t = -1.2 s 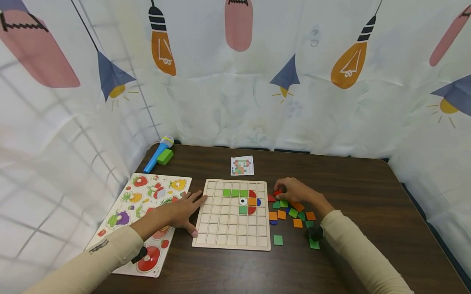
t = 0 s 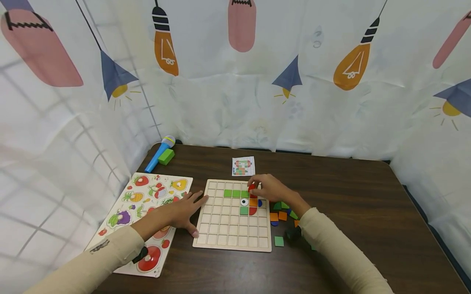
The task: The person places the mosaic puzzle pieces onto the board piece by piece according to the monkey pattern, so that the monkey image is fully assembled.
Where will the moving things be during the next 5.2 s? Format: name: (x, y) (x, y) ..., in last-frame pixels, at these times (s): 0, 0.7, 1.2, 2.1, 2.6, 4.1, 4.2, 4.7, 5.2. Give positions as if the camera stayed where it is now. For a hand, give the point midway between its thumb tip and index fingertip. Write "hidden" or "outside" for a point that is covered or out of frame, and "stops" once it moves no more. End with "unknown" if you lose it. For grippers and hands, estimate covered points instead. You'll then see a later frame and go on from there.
red quarter-circle tile: (252, 187) (228, 189) (220, 191) stops
orange square tile: (294, 203) (294, 203) (294, 203) (294, 203) hidden (294, 201) (293, 201) (277, 196) (252, 195)
right hand: (241, 191) (218, 193) (210, 195) (214, 195) (242, 189) (287, 203) (285, 202) (267, 199) (241, 199)

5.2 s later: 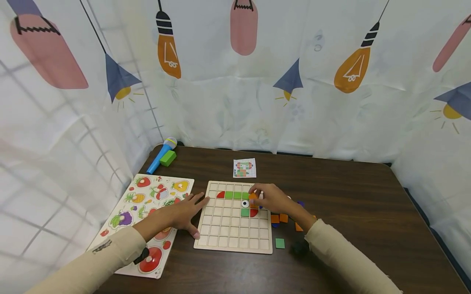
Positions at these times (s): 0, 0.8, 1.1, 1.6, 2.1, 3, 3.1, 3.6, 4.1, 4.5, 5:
orange square tile: (253, 197) (228, 198) (221, 201) stops
right hand: (242, 200) (219, 201) (212, 203) (210, 204) (212, 205) (245, 202) (252, 201) (288, 201) (294, 203) stops

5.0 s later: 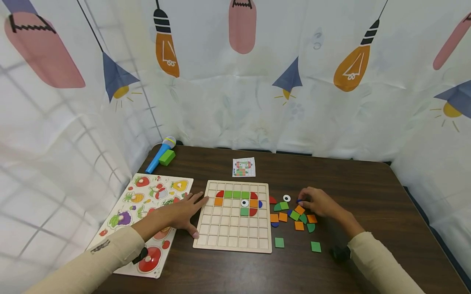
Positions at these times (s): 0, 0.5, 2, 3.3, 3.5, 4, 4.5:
blue semicircle tile: (300, 203) (289, 196) (215, 197) (212, 200) stops
right hand: (293, 204) (282, 198) (206, 201) (202, 203) (203, 203) (211, 199) (242, 194)

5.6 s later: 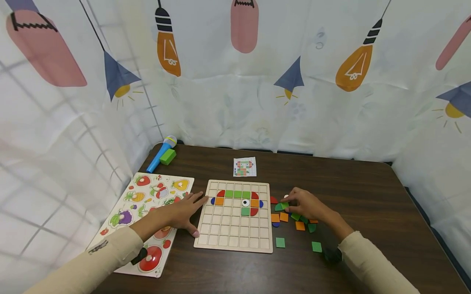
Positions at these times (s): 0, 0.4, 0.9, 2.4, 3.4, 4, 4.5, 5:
red quarter-circle tile: (274, 200) (274, 200) (273, 199) (277, 196) (265, 201) (238, 201) (224, 206) (220, 210)
right hand: (277, 208) (275, 208) (264, 202) (268, 201) (252, 207) (225, 206) (214, 212) (212, 214)

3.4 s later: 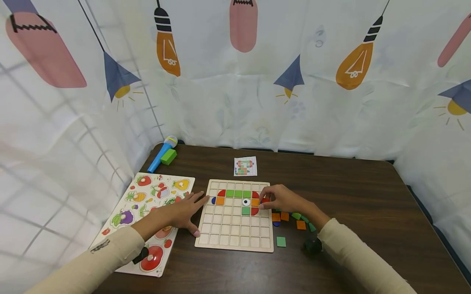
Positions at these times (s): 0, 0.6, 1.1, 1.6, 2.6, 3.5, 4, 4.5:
red quarter-circle tile: (266, 200) (238, 201) (224, 206) (220, 209) stops
right hand: (252, 207) (226, 206) (214, 211) (212, 214) (214, 213) (239, 203) (271, 204) (278, 206)

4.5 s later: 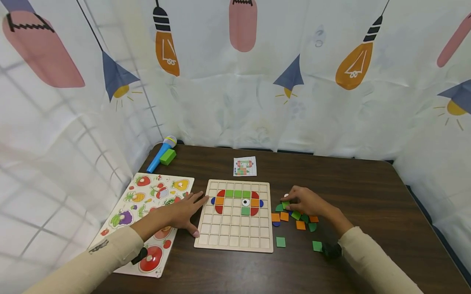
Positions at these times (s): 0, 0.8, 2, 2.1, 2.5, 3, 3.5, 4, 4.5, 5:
light green square tile: (286, 204) (287, 203) (246, 206) (243, 205) (231, 206) (227, 210) stops
right hand: (278, 207) (277, 205) (237, 208) (234, 208) (222, 209) (219, 214) (221, 209) (258, 195) (280, 196) (280, 198)

